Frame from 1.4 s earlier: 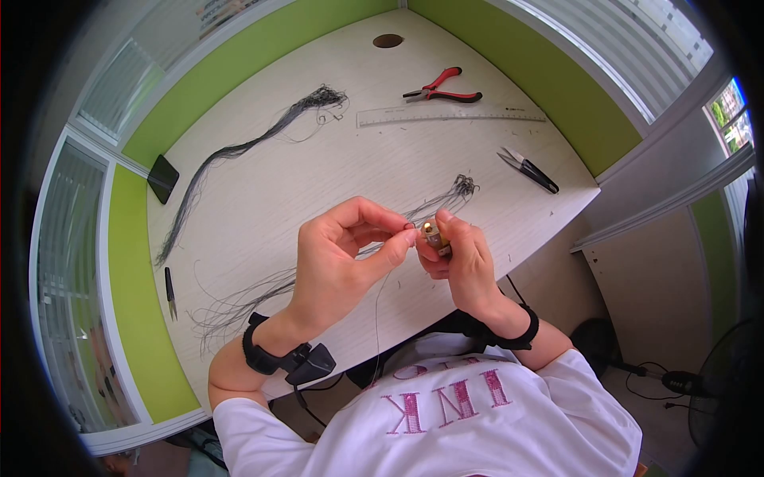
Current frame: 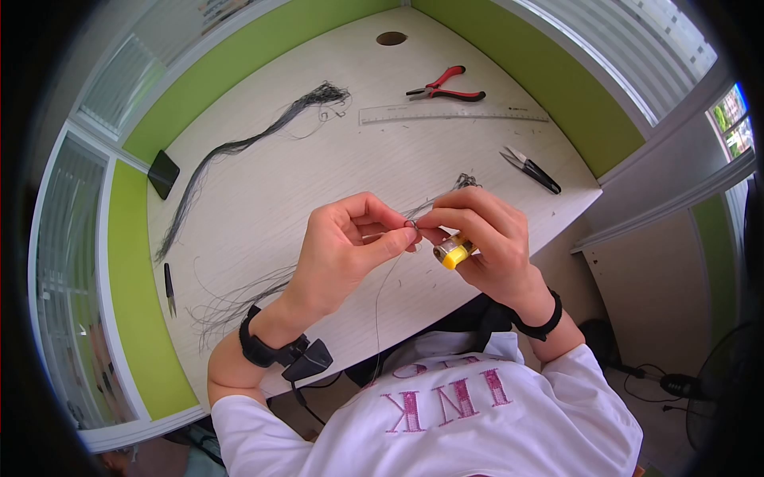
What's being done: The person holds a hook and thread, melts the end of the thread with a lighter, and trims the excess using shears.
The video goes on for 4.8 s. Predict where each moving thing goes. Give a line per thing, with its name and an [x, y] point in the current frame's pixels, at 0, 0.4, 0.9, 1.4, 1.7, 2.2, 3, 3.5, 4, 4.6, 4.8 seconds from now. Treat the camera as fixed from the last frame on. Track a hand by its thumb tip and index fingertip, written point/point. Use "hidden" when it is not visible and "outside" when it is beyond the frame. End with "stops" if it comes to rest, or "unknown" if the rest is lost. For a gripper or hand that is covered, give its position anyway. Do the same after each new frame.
yellow lighter: [455, 249] [458, 237] [465, 235] [464, 231] [449, 242] [451, 249] [455, 256] [466, 244] [470, 230] [474, 265] [476, 257]
fishing hook with tied thread: [412, 224] [411, 232] [414, 231] [416, 231] [415, 234] [416, 239] [417, 238] [419, 241] [419, 238] [425, 251] [435, 244]
left hand: [408, 233]/[405, 226] [412, 241]/[403, 232] [412, 243]/[406, 231] [413, 242]/[410, 232] [414, 242]/[408, 233] [413, 247]/[408, 239] [414, 245]/[410, 238] [415, 252]/[410, 243] [415, 252]/[412, 237] [420, 268]/[426, 228] [421, 264]/[423, 231]
right hand: [427, 236]/[434, 220] [425, 248]/[430, 227] [436, 239]/[429, 228] [430, 237]/[429, 229] [430, 247]/[433, 228] [428, 249]/[433, 229] [425, 251]/[435, 233] [436, 249]/[435, 234] [439, 238]/[437, 225] [451, 255]/[434, 248] [453, 242]/[444, 228]

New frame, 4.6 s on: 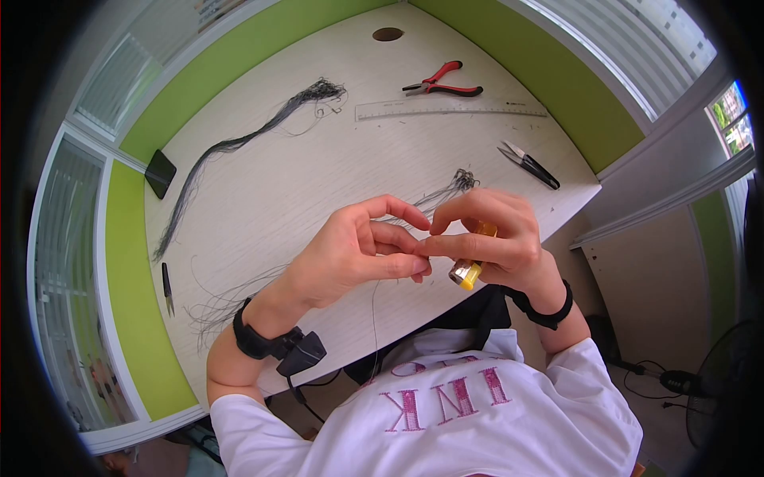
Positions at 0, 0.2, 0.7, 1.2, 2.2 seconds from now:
yellow lighter: [472, 261] [474, 253] [479, 230] [467, 233] [487, 201]
fishing hook with tied thread: [421, 247] [432, 240] [433, 222] [425, 228] [444, 204]
left hand: [417, 265]/[422, 224] [418, 261]/[420, 227] [417, 244]/[412, 226] [405, 235]/[408, 229] [413, 246]/[414, 238]
right hand: [449, 251]/[431, 244] [450, 238]/[441, 224] [444, 234]/[445, 219] [436, 237]/[437, 224] [455, 208]/[459, 203]

